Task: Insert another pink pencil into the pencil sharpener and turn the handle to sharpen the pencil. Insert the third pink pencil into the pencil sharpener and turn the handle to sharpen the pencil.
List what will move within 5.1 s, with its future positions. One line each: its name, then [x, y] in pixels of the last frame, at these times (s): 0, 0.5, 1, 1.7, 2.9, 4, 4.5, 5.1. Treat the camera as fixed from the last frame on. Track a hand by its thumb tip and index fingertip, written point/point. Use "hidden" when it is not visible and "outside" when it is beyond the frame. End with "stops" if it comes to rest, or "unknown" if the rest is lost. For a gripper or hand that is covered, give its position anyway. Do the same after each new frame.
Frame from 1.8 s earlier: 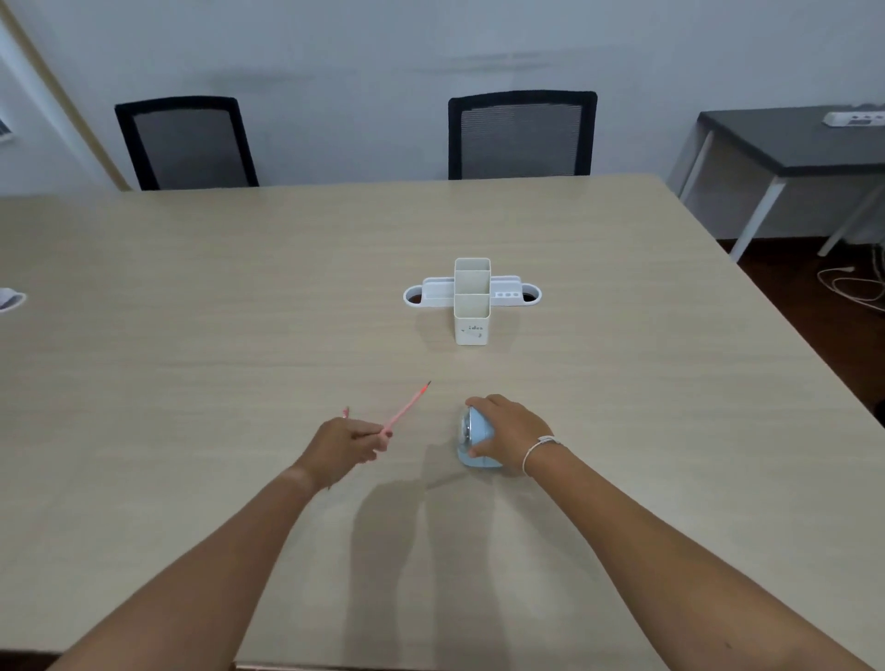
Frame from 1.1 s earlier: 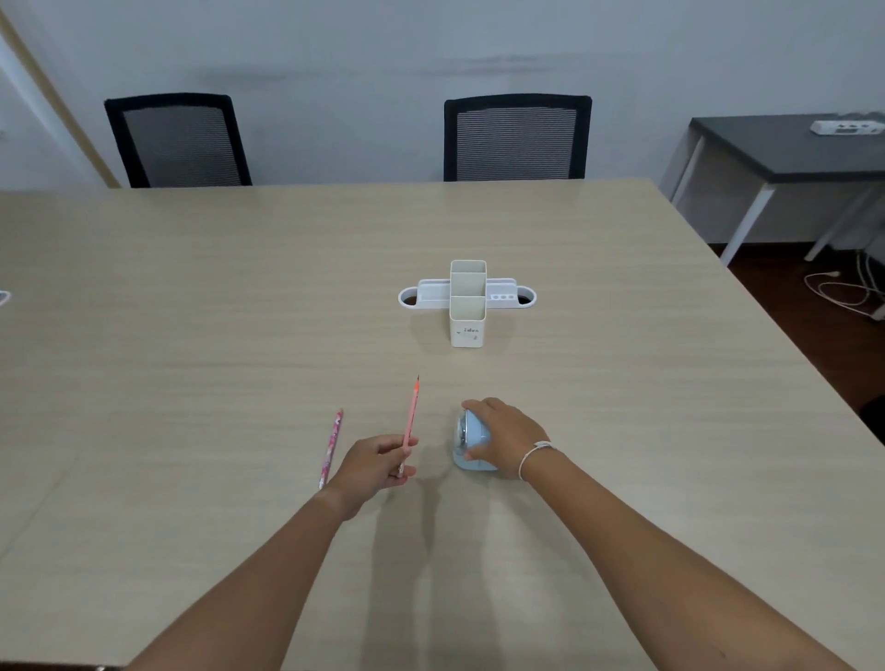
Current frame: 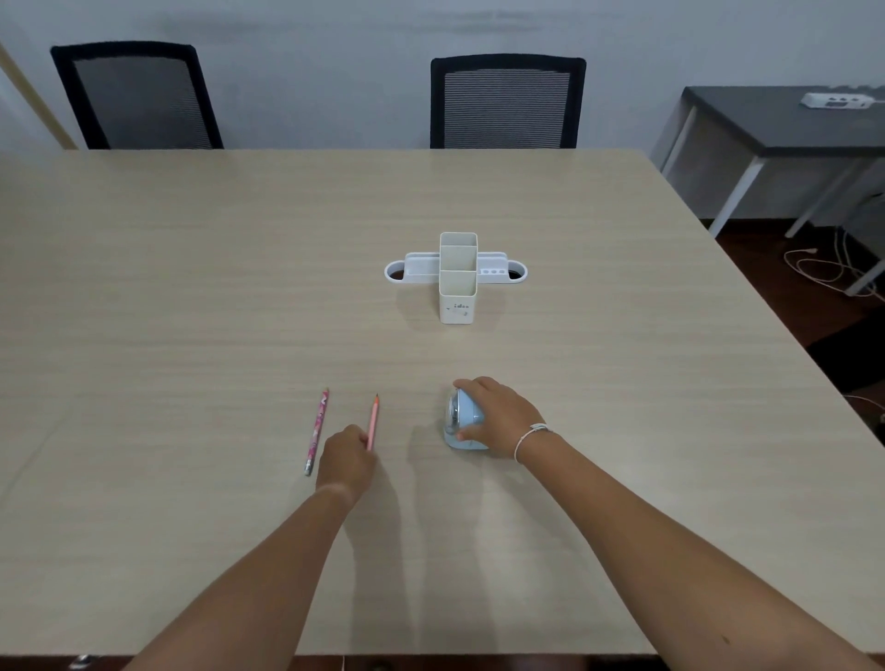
patterned pink pencil: [317, 432] [320, 420] [330, 418] [400, 418] [433, 411] [403, 417] stops
light blue crank pencil sharpener: [466, 419] [465, 420] [466, 421] [465, 420] [467, 420] [489, 421] stops
left hand: [363, 451]/[365, 444] [326, 432]/[312, 418] [313, 438]/[318, 431] [357, 412]/[378, 409] [406, 411]/[431, 413] [482, 441]/[475, 397] stops
right hand: [458, 430]/[456, 380] [458, 430]/[456, 380] [459, 430]/[456, 380] [459, 432]/[454, 382] [459, 432]/[454, 381] [524, 459]/[531, 472] [524, 387]/[523, 393] [534, 446]/[519, 439]

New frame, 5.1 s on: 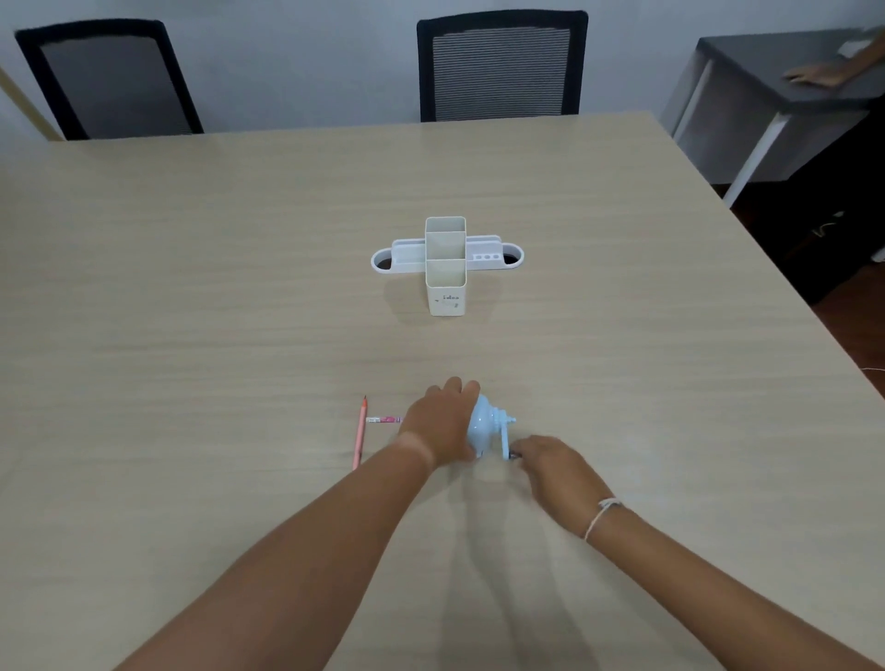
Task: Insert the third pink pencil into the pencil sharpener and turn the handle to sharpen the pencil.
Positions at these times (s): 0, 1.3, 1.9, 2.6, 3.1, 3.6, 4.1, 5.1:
right hand: [526, 452]/[511, 443] [518, 385]/[511, 387] [516, 381]/[510, 383] [515, 399]/[510, 402] [517, 384]/[510, 391] [521, 380]/[514, 392] [520, 393]/[517, 407] [517, 446]/[519, 465]

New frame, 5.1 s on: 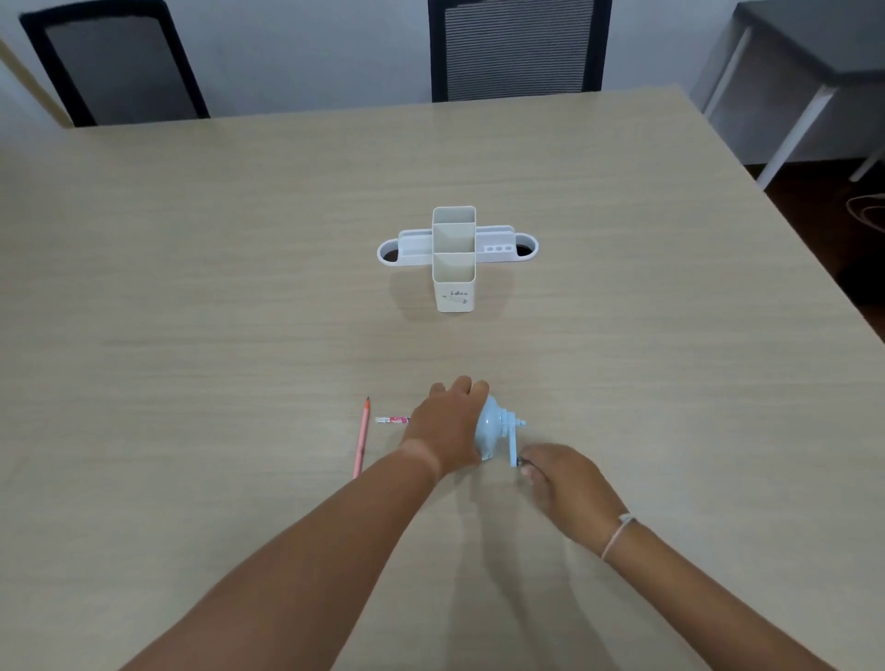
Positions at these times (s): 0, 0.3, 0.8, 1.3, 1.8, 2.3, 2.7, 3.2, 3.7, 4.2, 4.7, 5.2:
light blue crank pencil sharpener: [484, 426] [484, 425] [483, 425] [483, 424] [484, 425] [483, 425] [484, 426] [483, 425] [484, 425] [485, 426] [463, 430] [460, 431]
left hand: [476, 449]/[477, 397] [478, 449]/[476, 397] [478, 447]/[476, 397] [476, 449]/[476, 397] [476, 449]/[476, 397] [477, 450]/[477, 399] [478, 449]/[476, 399] [476, 451]/[475, 399] [476, 450]/[475, 397] [472, 451]/[476, 395] [416, 446]/[421, 387] [401, 414]/[409, 412]
right hand: [526, 460]/[527, 479] [526, 406]/[517, 407] [523, 387]/[517, 390] [525, 382]/[519, 387] [526, 383]/[517, 386] [531, 424]/[524, 427] [520, 458]/[519, 466] [525, 387]/[519, 390] [526, 444]/[519, 447] [522, 447]/[520, 405] [468, 440]/[466, 378] [457, 445]/[451, 387]

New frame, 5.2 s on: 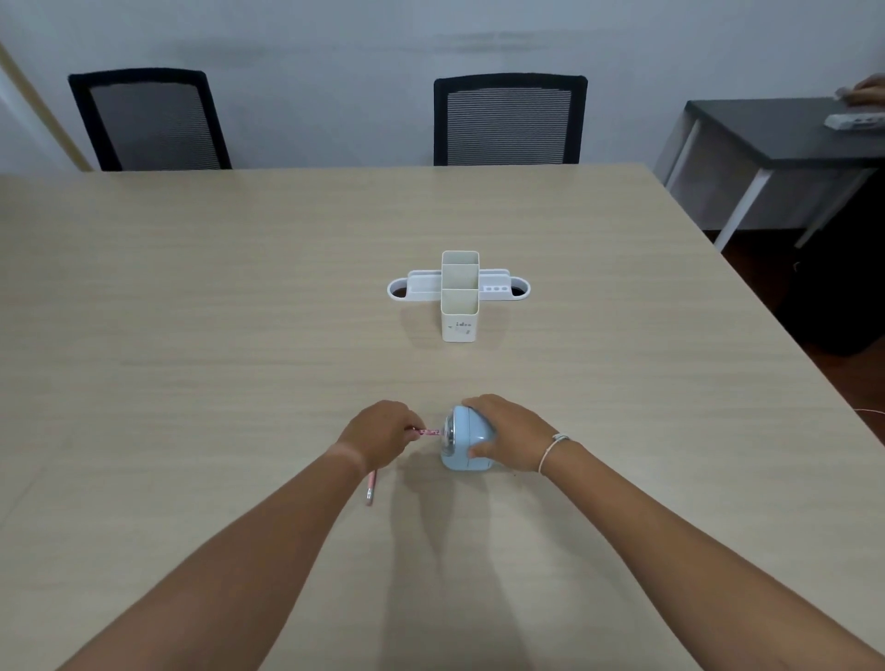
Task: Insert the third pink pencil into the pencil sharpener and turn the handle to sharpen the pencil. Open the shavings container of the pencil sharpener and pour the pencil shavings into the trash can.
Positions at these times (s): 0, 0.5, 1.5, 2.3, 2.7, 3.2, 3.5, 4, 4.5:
patterned pink pencil: [423, 432] [422, 435] [363, 435] [363, 458] [359, 458] [390, 457] stops
left hand: [416, 425]/[422, 425] [407, 423]/[408, 433] [340, 449]/[346, 451] [354, 475]/[362, 478] [348, 476]/[357, 477] [353, 461]/[344, 451] [414, 436]/[413, 407] [478, 446]/[485, 393] [483, 449]/[485, 398]
right hand: [468, 451]/[462, 401] [470, 450]/[463, 404] [469, 450]/[459, 407] [467, 449]/[462, 403] [469, 450]/[460, 404] [469, 448]/[461, 398] [488, 445]/[495, 385] [520, 477]/[520, 452] [515, 468]/[499, 455]

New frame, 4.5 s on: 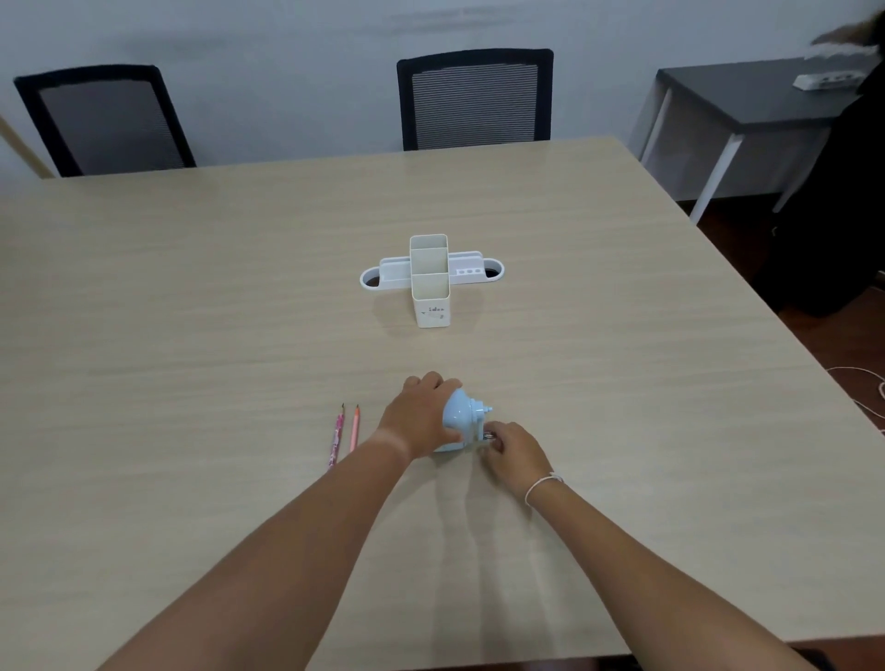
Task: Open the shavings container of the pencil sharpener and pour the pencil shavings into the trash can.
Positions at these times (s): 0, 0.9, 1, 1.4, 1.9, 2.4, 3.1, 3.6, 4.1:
light blue crank pencil sharpener: [455, 418] [453, 417] [454, 415] [454, 416] [446, 416] [427, 412] [419, 412] [426, 411] [430, 411]
translucent shavings drawer: hidden hidden hidden hidden hidden [448, 429] [445, 425] [459, 420] [482, 419]
left hand: [458, 431]/[457, 381] [457, 430]/[457, 382] [457, 432]/[458, 382] [458, 431]/[457, 380] [450, 434]/[455, 385] [422, 431]/[430, 390] [413, 437]/[425, 392] [423, 433]/[432, 387] [431, 431]/[433, 386]
right hand: [491, 448]/[476, 436] [492, 386]/[486, 374] [499, 392]/[499, 372] [473, 442]/[468, 433] [451, 450]/[471, 435] [439, 447]/[443, 407] [436, 446]/[446, 412] [461, 446]/[467, 405] [492, 449]/[503, 408]

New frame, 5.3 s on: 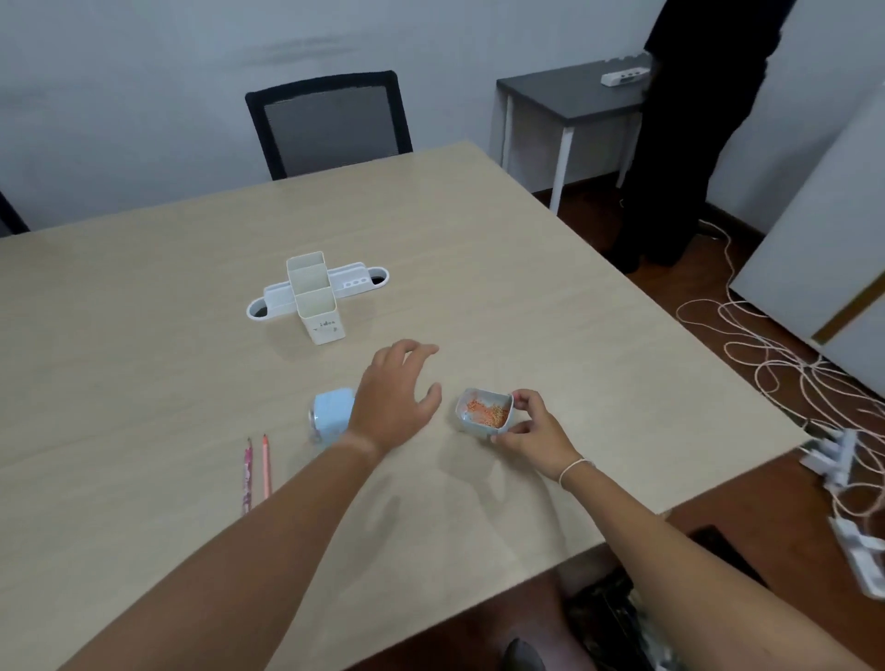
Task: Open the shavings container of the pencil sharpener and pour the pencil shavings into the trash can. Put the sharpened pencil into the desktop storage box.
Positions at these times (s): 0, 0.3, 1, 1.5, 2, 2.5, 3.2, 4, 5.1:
translucent shavings drawer: [484, 412] [590, 429] [787, 571] [747, 600] [749, 614] [753, 607] [745, 607] [830, 531] [408, 414]
left hand: [437, 383]/[433, 353] [547, 411]/[543, 386] [728, 482]/[730, 459] [728, 474]/[736, 456] [725, 475]/[735, 455] [725, 476]/[738, 457] [725, 479]/[736, 458] [679, 441]/[701, 425] [339, 438]/[332, 384]
right hand: [493, 439]/[507, 402] [592, 458]/[620, 427] [770, 604]/[826, 595] [728, 620]/[771, 620] [734, 601]/[753, 627] [740, 598]/[760, 628] [730, 593]/[749, 630] [807, 562]/[869, 550] [429, 437]/[426, 397]

